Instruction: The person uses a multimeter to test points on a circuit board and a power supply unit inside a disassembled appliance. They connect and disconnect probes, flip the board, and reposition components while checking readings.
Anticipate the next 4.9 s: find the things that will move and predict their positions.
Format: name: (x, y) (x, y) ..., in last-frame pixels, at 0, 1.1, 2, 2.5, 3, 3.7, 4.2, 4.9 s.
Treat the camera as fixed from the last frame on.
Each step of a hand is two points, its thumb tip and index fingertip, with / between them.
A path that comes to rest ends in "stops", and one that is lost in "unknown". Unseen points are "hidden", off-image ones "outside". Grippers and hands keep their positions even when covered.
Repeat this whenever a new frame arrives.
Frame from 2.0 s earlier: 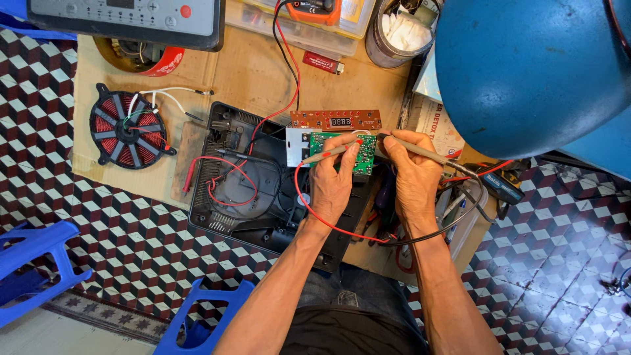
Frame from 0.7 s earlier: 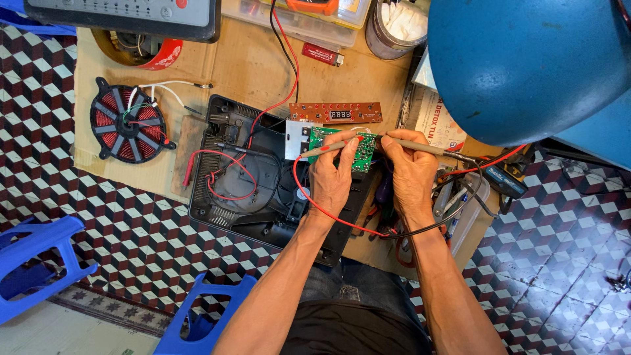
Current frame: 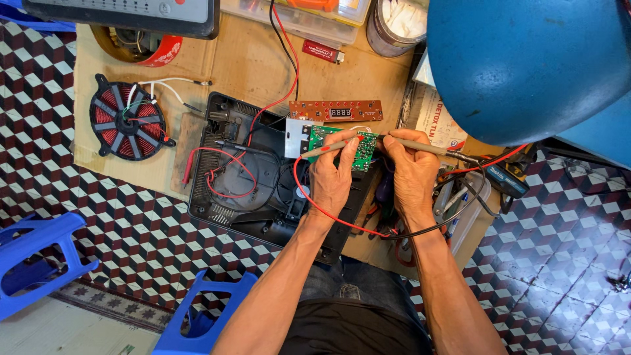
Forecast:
multimeter probe with red lead: (329, 148) (336, 147) (342, 146) stops

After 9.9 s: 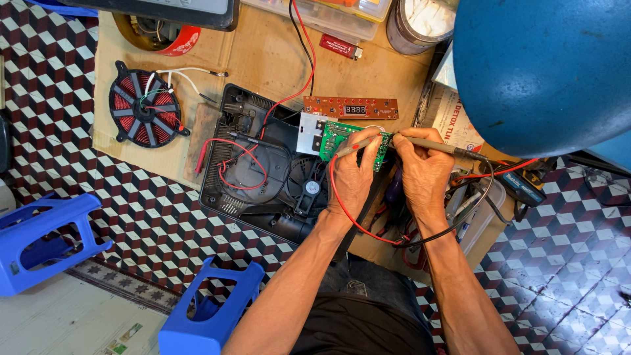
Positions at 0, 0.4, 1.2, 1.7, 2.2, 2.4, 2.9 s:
multimeter probe with red lead: (356, 146) (355, 146) (375, 201) (431, 182) (442, 184) stops
multimeter probe with black lead: (431, 145) (431, 145) (433, 228) (437, 235) (421, 216) (417, 207) (438, 212)
left hand: (377, 142)/(375, 132) (378, 143)/(375, 132) (380, 197)/(389, 166) (358, 186)/(348, 155) (291, 159)/(283, 145) (286, 154)/(284, 141) (284, 133)/(283, 123)
right hand: (397, 138)/(401, 135) (398, 138)/(401, 134) (413, 202)/(397, 225) (421, 217)/(418, 222) (420, 237)/(450, 211) (416, 235)/(430, 224) (387, 182)/(398, 170)

